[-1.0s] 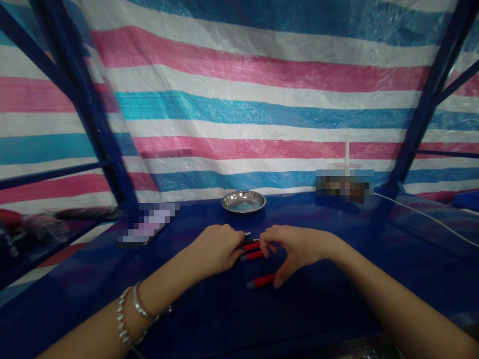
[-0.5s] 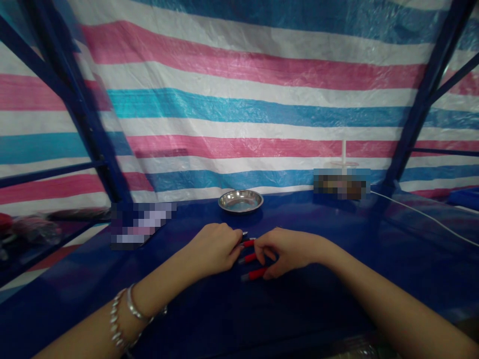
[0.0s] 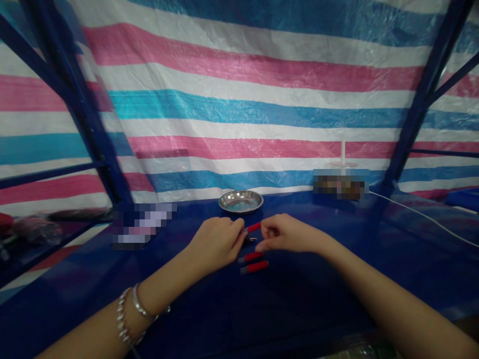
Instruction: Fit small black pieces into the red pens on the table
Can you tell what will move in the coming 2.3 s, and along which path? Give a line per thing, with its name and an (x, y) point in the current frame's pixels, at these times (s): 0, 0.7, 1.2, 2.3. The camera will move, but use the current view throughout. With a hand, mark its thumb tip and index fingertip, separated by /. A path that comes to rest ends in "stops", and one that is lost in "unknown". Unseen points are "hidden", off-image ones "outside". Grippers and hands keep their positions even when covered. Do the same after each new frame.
right hand: (256, 249)/(271, 243) (263, 207)/(272, 227) (264, 217)/(270, 222) (273, 217)/(270, 216)

